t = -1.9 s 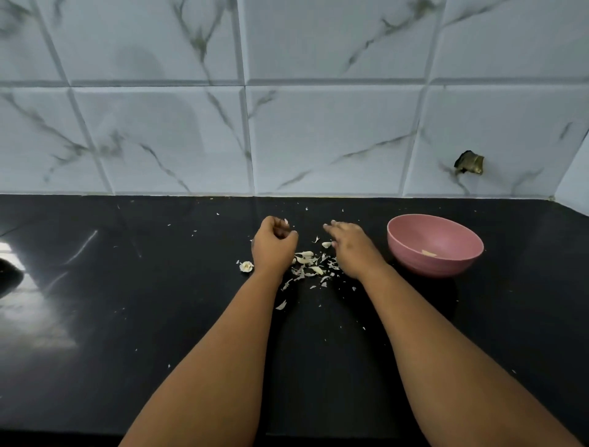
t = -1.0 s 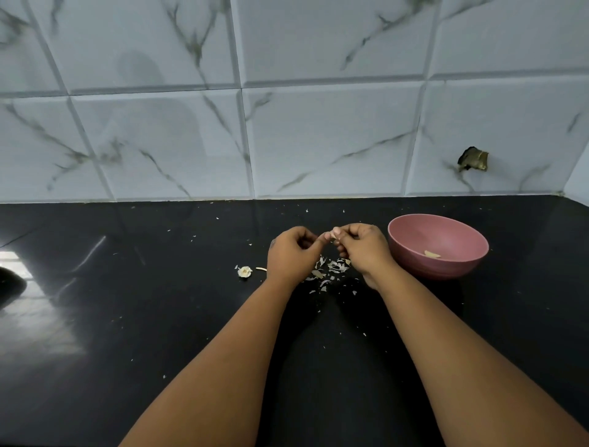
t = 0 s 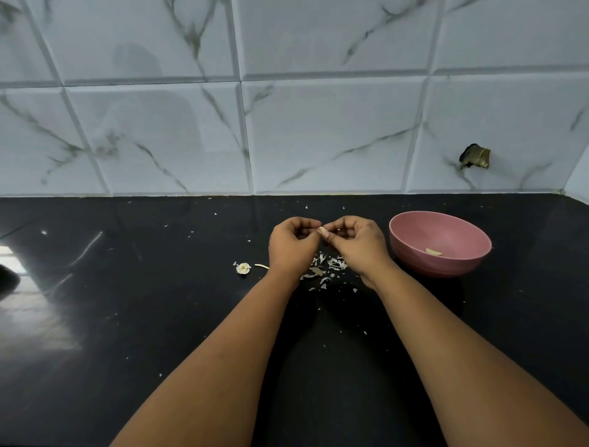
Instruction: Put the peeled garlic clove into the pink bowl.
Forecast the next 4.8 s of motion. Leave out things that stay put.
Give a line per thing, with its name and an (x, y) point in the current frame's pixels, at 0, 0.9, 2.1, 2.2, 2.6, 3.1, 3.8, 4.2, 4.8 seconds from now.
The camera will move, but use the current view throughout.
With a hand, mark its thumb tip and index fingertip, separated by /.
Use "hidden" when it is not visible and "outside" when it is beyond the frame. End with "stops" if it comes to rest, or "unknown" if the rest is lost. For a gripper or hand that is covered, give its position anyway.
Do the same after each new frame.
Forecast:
small white garlic clove: (320, 229) (331, 228) (331, 233) (331, 232) (328, 228) (320, 224) (331, 232) (322, 240) (332, 235)
left hand: (318, 231)/(320, 226) (324, 247)/(316, 235) (331, 241)/(333, 237) (331, 240)/(333, 236) (328, 233)/(332, 236) (319, 230)/(330, 231) (329, 235)/(334, 238) (332, 247)/(335, 249) (341, 243)/(331, 230)
right hand: (320, 234)/(323, 230) (334, 222)/(330, 218) (334, 233)/(332, 231) (334, 233)/(332, 231) (334, 231)/(332, 227) (337, 243)/(332, 241) (332, 228)/(333, 227) (328, 234)/(323, 223) (334, 224)/(333, 224)

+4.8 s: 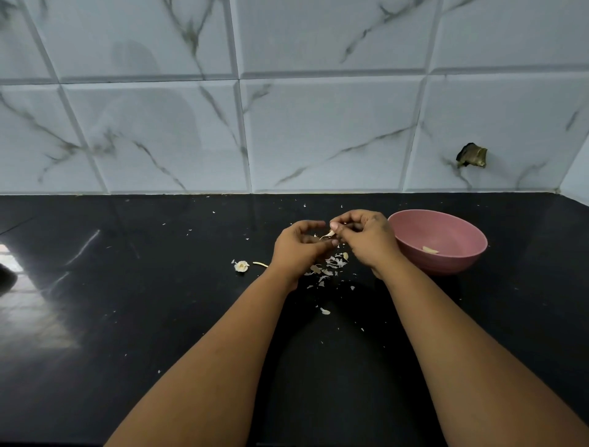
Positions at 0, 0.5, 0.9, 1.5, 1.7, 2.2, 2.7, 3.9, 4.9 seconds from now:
small white garlic clove: (329, 233) (332, 233) (338, 242) (326, 230) (324, 226) (325, 224) (325, 226) (326, 222) (333, 220)
left hand: (338, 242)/(328, 229) (326, 231)/(328, 234) (332, 242)/(334, 240) (322, 233)/(325, 225) (320, 230)/(322, 223) (322, 225)/(321, 220) (321, 227)/(321, 223) (323, 226)/(325, 230) (309, 253)/(317, 247)
right hand: (331, 223)/(331, 223) (332, 230)/(329, 235) (335, 237)/(332, 244) (334, 235)/(340, 243) (330, 243)/(343, 243) (323, 228)/(329, 229) (329, 222)/(328, 229) (331, 221)/(328, 218) (331, 223)/(330, 214)

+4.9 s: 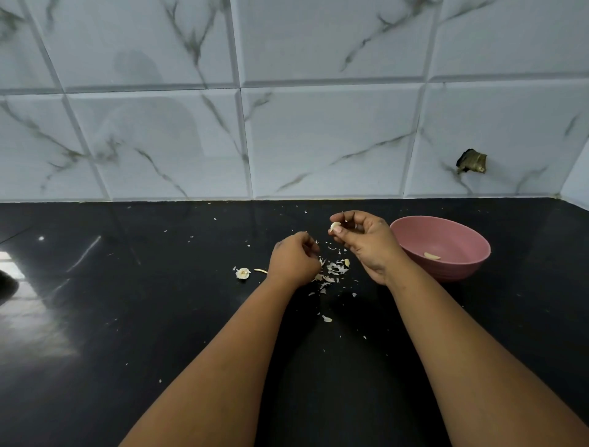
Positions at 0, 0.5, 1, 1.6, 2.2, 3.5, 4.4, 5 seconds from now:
small white garlic clove: (334, 226) (332, 227) (330, 226) (328, 228) (329, 223) (329, 228) (323, 229) (321, 227)
left hand: (311, 259)/(318, 254) (330, 236)/(331, 229) (328, 230)/(330, 231) (327, 232)/(326, 235) (324, 226)/(324, 229) (331, 233)/(331, 227) (320, 232)/(324, 230) (320, 228)/(324, 228)
right hand: (333, 229)/(331, 220) (331, 231)/(334, 217) (331, 230)/(334, 218) (328, 234)/(327, 224) (329, 229)/(329, 217) (329, 234)/(332, 230) (326, 228)/(324, 227) (319, 232)/(321, 224)

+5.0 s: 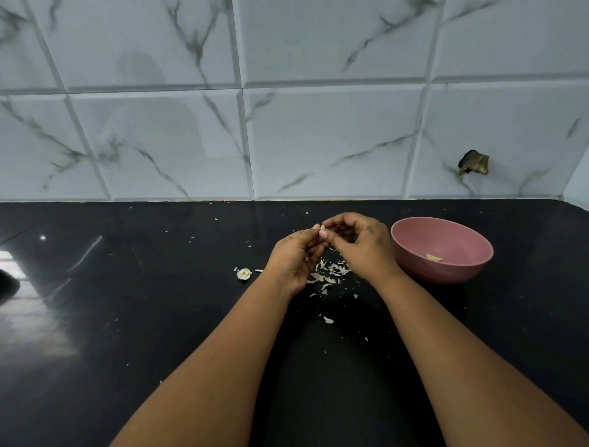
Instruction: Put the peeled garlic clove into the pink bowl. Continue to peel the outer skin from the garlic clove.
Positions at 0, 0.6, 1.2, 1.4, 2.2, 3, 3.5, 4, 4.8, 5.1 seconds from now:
left hand: (322, 229)/(325, 229) (322, 231)/(328, 239) (320, 218)/(322, 236) (331, 229)/(331, 231) (321, 232)/(324, 240) (326, 233)/(327, 229) (304, 226)/(314, 235) (317, 221)/(340, 236) (321, 230)/(309, 240) (296, 220)/(302, 239)
right hand: (321, 233)/(322, 225) (326, 231)/(323, 229) (325, 232)/(324, 222) (330, 228)/(334, 218) (325, 232)/(322, 224) (327, 235)/(326, 223) (338, 227)/(329, 229) (340, 213)/(343, 226) (395, 203)/(392, 199) (346, 251)/(338, 249)

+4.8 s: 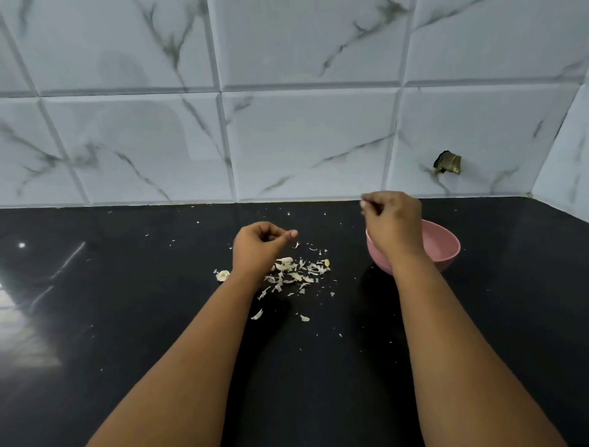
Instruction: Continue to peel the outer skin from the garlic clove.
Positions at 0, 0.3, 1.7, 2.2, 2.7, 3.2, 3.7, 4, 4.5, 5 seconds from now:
small yellowish garlic clove: (327, 263) (327, 263) (304, 233) (303, 233) (304, 236) (303, 235) (308, 232) stops
left hand: (297, 231)/(285, 241) (273, 222)/(279, 240) (303, 239)/(302, 232) (303, 241)/(306, 235) (304, 241)/(306, 237) (301, 239)/(302, 236) (304, 235)/(306, 229) (306, 235)/(308, 229) (302, 235)/(303, 232) (308, 239)/(310, 235)
right hand: (367, 203)/(365, 199) (323, 250)/(315, 249) (306, 232)/(305, 231) (305, 234)/(306, 233) (307, 234)/(308, 238) (305, 234)/(305, 231) (310, 234)/(307, 231) (311, 235)/(306, 231) (305, 232)/(305, 231) (310, 233)/(304, 235)

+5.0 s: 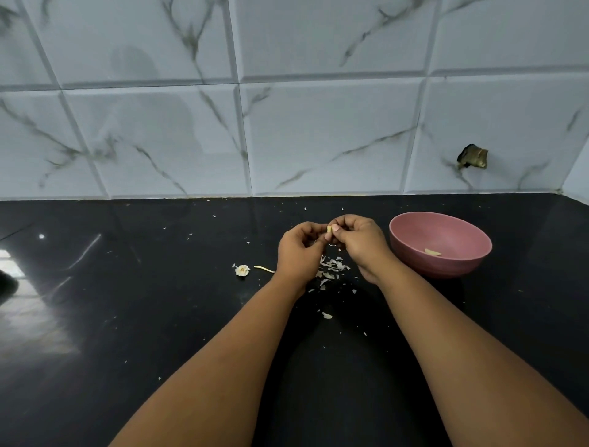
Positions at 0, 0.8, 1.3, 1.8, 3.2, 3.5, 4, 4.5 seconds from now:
left hand: (330, 234)/(332, 230) (330, 230)/(332, 228) (329, 233)/(333, 231) (321, 233)/(328, 225) (320, 228)/(323, 228) (321, 228)/(322, 228) (323, 231)/(327, 234) (308, 231)/(314, 244)

